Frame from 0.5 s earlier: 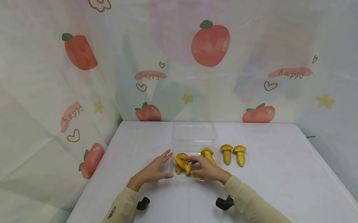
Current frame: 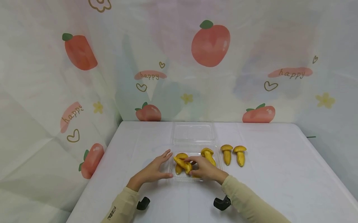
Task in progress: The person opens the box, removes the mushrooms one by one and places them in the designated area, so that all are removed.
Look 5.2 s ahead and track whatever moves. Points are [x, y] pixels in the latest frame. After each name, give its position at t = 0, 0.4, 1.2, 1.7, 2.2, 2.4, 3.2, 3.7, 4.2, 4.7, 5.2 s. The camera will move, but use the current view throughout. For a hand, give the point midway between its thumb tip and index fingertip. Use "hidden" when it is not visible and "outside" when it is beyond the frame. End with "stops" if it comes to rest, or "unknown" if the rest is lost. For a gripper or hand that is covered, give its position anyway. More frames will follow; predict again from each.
yellow mushroom: [183, 164] [185, 158] [199, 152] [205, 150] [213, 151] [216, 151] [221, 150] [229, 148] [241, 147] [250, 148] [255, 153]
right hand: [193, 167] [194, 159] [203, 150] [207, 151] [213, 144] [215, 145] [225, 146] [233, 144] [245, 143] [254, 144] [260, 148]

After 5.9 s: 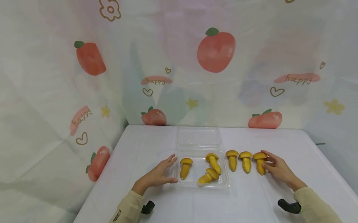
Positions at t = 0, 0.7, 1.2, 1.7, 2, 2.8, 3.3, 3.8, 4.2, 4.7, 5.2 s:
right hand: [266, 158] [266, 158] [267, 157] [272, 151] [267, 146] [237, 147] [218, 151] [202, 157] [194, 163] [191, 163] [189, 162]

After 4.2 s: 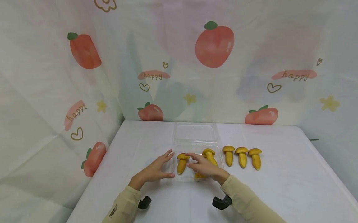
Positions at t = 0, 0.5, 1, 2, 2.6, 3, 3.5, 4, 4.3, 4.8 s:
yellow mushroom: [182, 163] [182, 163] [182, 163] [191, 158] [196, 156] [202, 154] [215, 154] [229, 152] [239, 152] [253, 149]
right hand: [191, 159] [188, 158] [186, 158] [195, 155] [201, 154] [207, 153] [219, 153] [233, 152] [242, 151] [256, 149]

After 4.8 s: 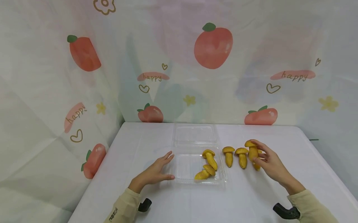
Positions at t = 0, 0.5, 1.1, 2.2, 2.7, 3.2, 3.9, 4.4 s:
yellow mushroom: [252, 150] [264, 151] [272, 155] [270, 160] stops
right hand: [256, 149] [267, 150] [275, 153] [275, 158] [281, 153] [271, 149] [239, 155] [228, 157]

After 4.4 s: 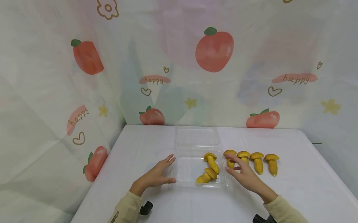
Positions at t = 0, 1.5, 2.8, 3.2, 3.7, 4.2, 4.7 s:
yellow mushroom: [207, 176] [207, 176] [207, 175] [208, 169] [209, 161] [211, 160] [213, 157]
right hand: [230, 160] [217, 166] [216, 170] [216, 163] [217, 156] [219, 153] [219, 152]

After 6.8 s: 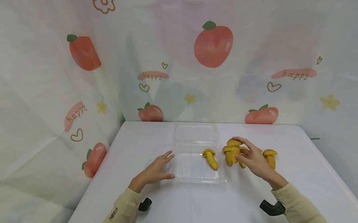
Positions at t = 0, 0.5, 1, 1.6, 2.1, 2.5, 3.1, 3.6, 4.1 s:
yellow mushroom: [235, 149] [248, 149] [263, 149] [274, 150] [282, 153] [288, 156] [286, 161] stops
right hand: [238, 146] [252, 147] [265, 146] [276, 146] [285, 149] [292, 151] [291, 156] [292, 156] [296, 152]

